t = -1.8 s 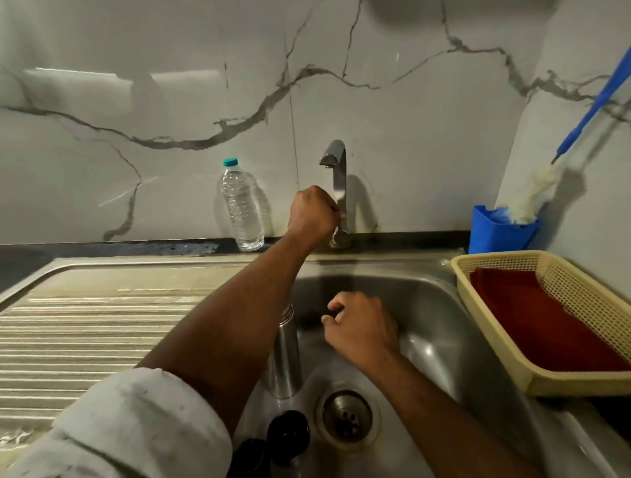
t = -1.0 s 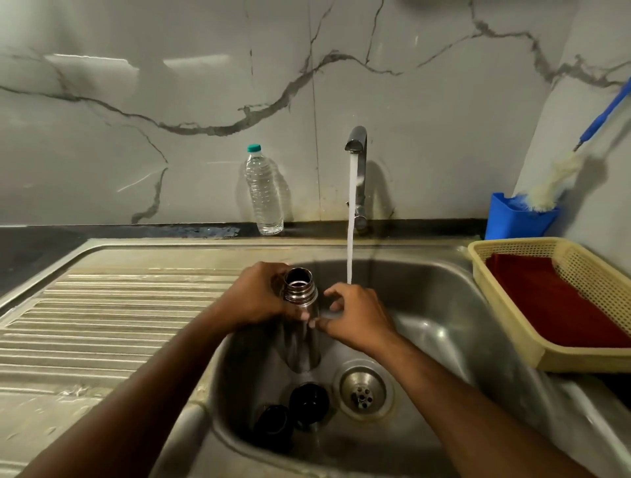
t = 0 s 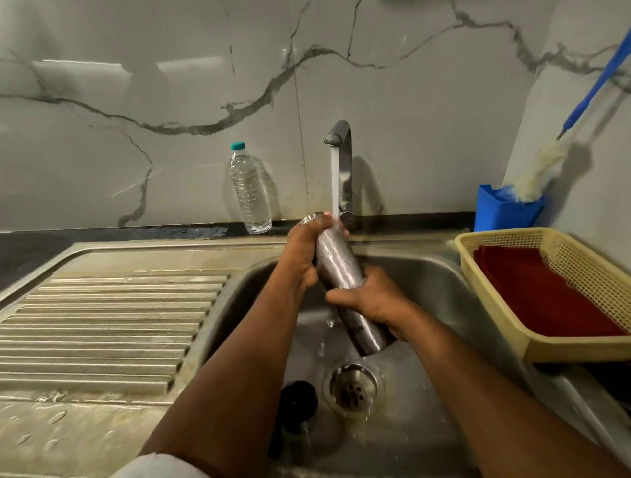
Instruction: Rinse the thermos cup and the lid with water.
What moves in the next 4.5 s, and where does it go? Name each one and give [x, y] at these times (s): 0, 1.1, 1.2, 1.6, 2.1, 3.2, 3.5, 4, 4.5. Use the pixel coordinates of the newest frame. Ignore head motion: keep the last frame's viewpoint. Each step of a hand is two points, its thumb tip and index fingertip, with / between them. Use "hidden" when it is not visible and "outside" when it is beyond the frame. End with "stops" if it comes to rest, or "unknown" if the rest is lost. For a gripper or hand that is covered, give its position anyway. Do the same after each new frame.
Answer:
stainless steel thermos body: [345, 284] [346, 275] [335, 272] [328, 245] [323, 242] [317, 233] [328, 237] [332, 247] [336, 270]
left hand: [338, 222]/[340, 224] [348, 218]/[348, 211] [326, 211]/[327, 204] [358, 234]/[329, 238] [345, 221]/[322, 229] [301, 216]/[318, 227] [308, 233]/[323, 246] [338, 294]/[323, 257] [359, 304]/[340, 261]
right hand: [324, 300]/[337, 279] [321, 291]/[342, 261] [320, 299]/[334, 277] [333, 294]/[359, 259] [330, 300]/[357, 256] [336, 248]/[357, 207] [329, 243]/[368, 194] [327, 244]/[356, 193] [321, 225]/[332, 198]

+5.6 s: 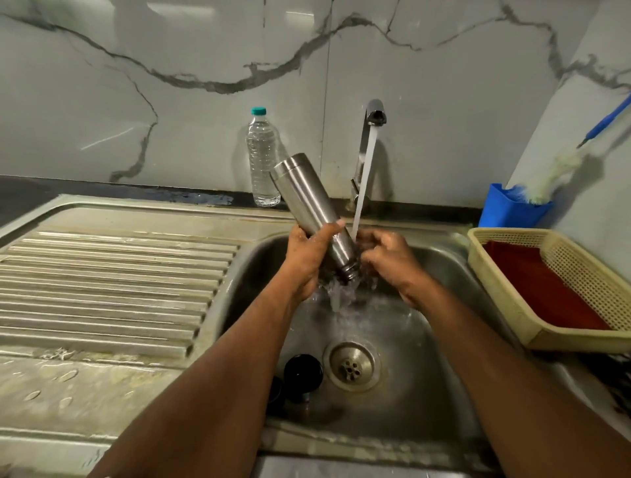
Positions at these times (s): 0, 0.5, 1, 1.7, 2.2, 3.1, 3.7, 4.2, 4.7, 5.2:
stainless steel thermos body: [315, 215] [327, 216] [347, 235] [365, 230] [381, 240] [425, 217] [360, 253] [355, 242] [353, 237] [389, 267]
left hand: [343, 227]/[321, 221] [330, 205]/[287, 211] [323, 248]/[338, 273] [335, 299]/[350, 276] [322, 276]/[332, 270] [303, 257]/[313, 256] [334, 266]/[348, 259] [338, 294]/[348, 268] [346, 297]/[349, 271] [314, 265]/[317, 254]
right hand: [356, 258]/[350, 234] [369, 241]/[375, 209] [333, 224]/[366, 193] [343, 221]/[374, 195] [348, 239]/[368, 194] [379, 251]/[374, 219] [338, 235]/[370, 204] [335, 227]/[367, 192] [337, 214]/[373, 183] [355, 275]/[356, 219]

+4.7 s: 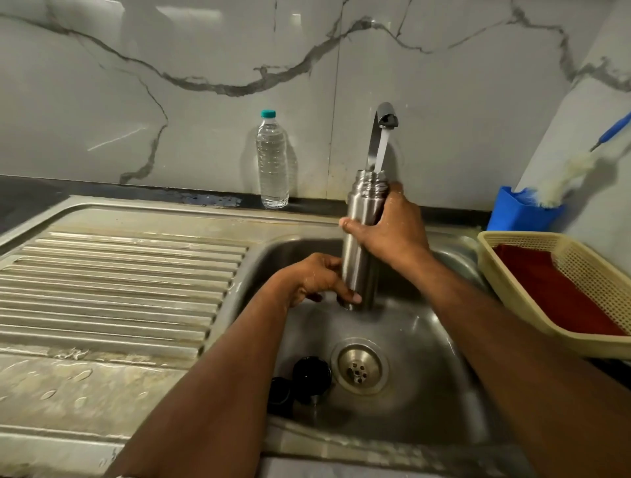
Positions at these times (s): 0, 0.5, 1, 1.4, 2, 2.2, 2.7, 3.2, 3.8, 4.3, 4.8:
stainless steel thermos body: [363, 239] [398, 270] [416, 223] [415, 215] [371, 251] [359, 239] [351, 229] [339, 208] [357, 224] [365, 214] [324, 209]
left hand: [356, 300]/[358, 273] [322, 267]/[325, 256] [335, 286]/[347, 275] [348, 289]/[355, 270] [333, 203]/[338, 217] [335, 181]/[333, 191] [362, 176]/[354, 174] [334, 157]/[304, 160] [349, 284]/[329, 250] [378, 259]/[355, 230] [332, 246]/[313, 204]
right hand: [346, 216]/[383, 185] [364, 277]/[365, 221] [385, 265]/[383, 251] [391, 258]/[382, 245] [338, 254]/[356, 205] [331, 244]/[357, 207] [345, 277]/[354, 257] [345, 264]/[372, 236] [378, 196]/[399, 172] [360, 191]/[383, 172] [329, 229]/[337, 203]

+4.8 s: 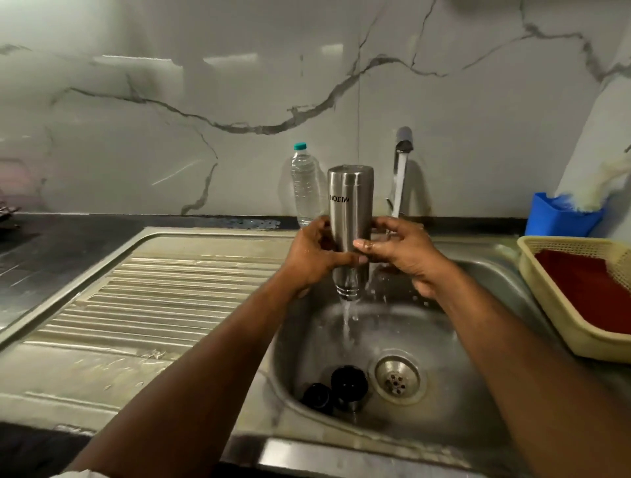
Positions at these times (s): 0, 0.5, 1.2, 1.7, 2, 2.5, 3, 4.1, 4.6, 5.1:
stainless steel thermos body: [350, 228] [253, 199] [223, 220] stops
steel thermos cup with black lining: [349, 386] [349, 386] [349, 386] [349, 386] [349, 386] [347, 385] [356, 319] [399, 264] [384, 259] [383, 258]
left hand: [359, 261]/[341, 224] [263, 234]/[249, 198] [233, 254]/[219, 216] [217, 241]/[173, 196] [293, 298]/[283, 263] [330, 389]/[327, 372] [338, 309]/[339, 308] [394, 252]/[392, 241] [372, 244]/[382, 251] [371, 243]/[382, 259]
right hand: [354, 246]/[361, 222] [258, 216]/[269, 191] [224, 238]/[239, 214] [244, 244]/[260, 221] [321, 317]/[324, 304] [364, 404]/[362, 381] [363, 345]/[363, 314] [406, 251]/[400, 252] [394, 258]/[389, 257] [388, 262]/[379, 249]

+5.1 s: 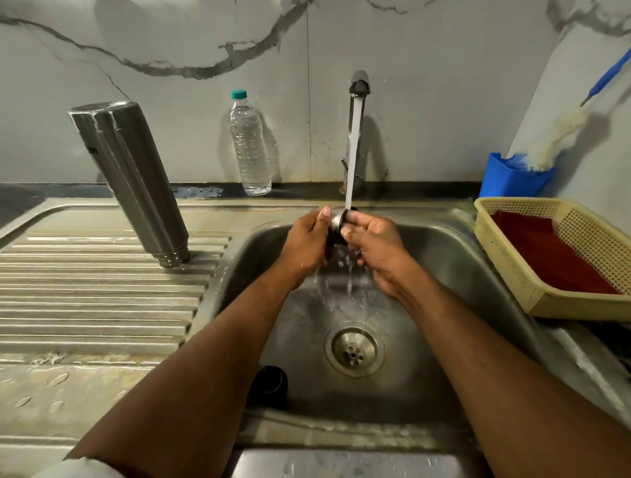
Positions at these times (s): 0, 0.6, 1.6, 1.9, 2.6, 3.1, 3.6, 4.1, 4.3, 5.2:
steel thermos cup with black lining: [339, 226] [352, 232] [337, 237] [347, 228] [346, 239] [348, 227] [356, 224] [333, 232] [306, 238] [151, 288]
left hand: [326, 209]/[338, 226] [335, 224]/[345, 230] [323, 217]/[334, 230] [333, 222]/[346, 233] [335, 221]/[344, 230] [322, 224]/[338, 237] [336, 222]/[345, 221] [335, 244]/[320, 222] [308, 255]/[297, 220] [125, 317]/[118, 287]
right hand: [345, 230]/[335, 215] [364, 222]/[356, 224] [343, 241]/[346, 213] [363, 218]/[357, 213] [358, 213]/[356, 221] [333, 244]/[355, 204] [338, 238]/[360, 211] [328, 269]/[340, 238] [306, 274]/[337, 227] [154, 315]/[157, 269]

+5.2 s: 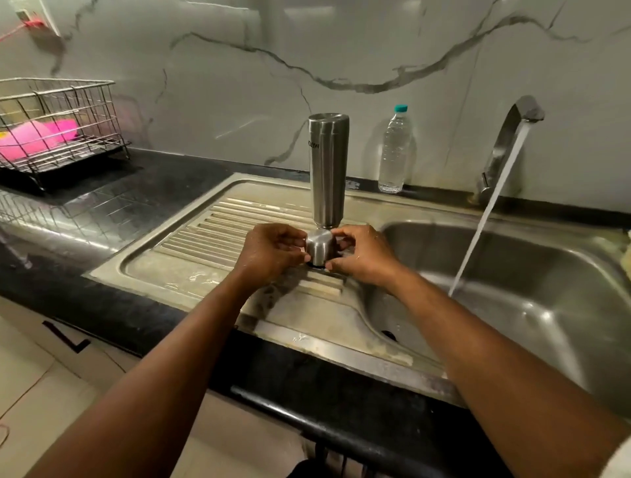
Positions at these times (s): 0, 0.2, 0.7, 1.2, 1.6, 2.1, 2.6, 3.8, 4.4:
black thermos stopper lid: [388, 335] [388, 335] [389, 327] [473, 258] [471, 236] [486, 232] [479, 237] stops
left hand: [306, 263]/[303, 241] [326, 249]/[318, 219] [397, 283]/[415, 272] [426, 269]/[432, 249] [464, 250]/[459, 229] [482, 242]/[471, 221] [464, 230]/[466, 224] [467, 225]/[472, 217] [472, 240]/[462, 225]
right hand: [325, 266]/[328, 235] [376, 268]/[377, 249] [399, 347]/[383, 338] [464, 269]/[472, 265] [477, 235]/[473, 232] [498, 227]/[496, 232] [483, 242]/[483, 230] [485, 228]/[484, 230] [485, 237]/[492, 227]

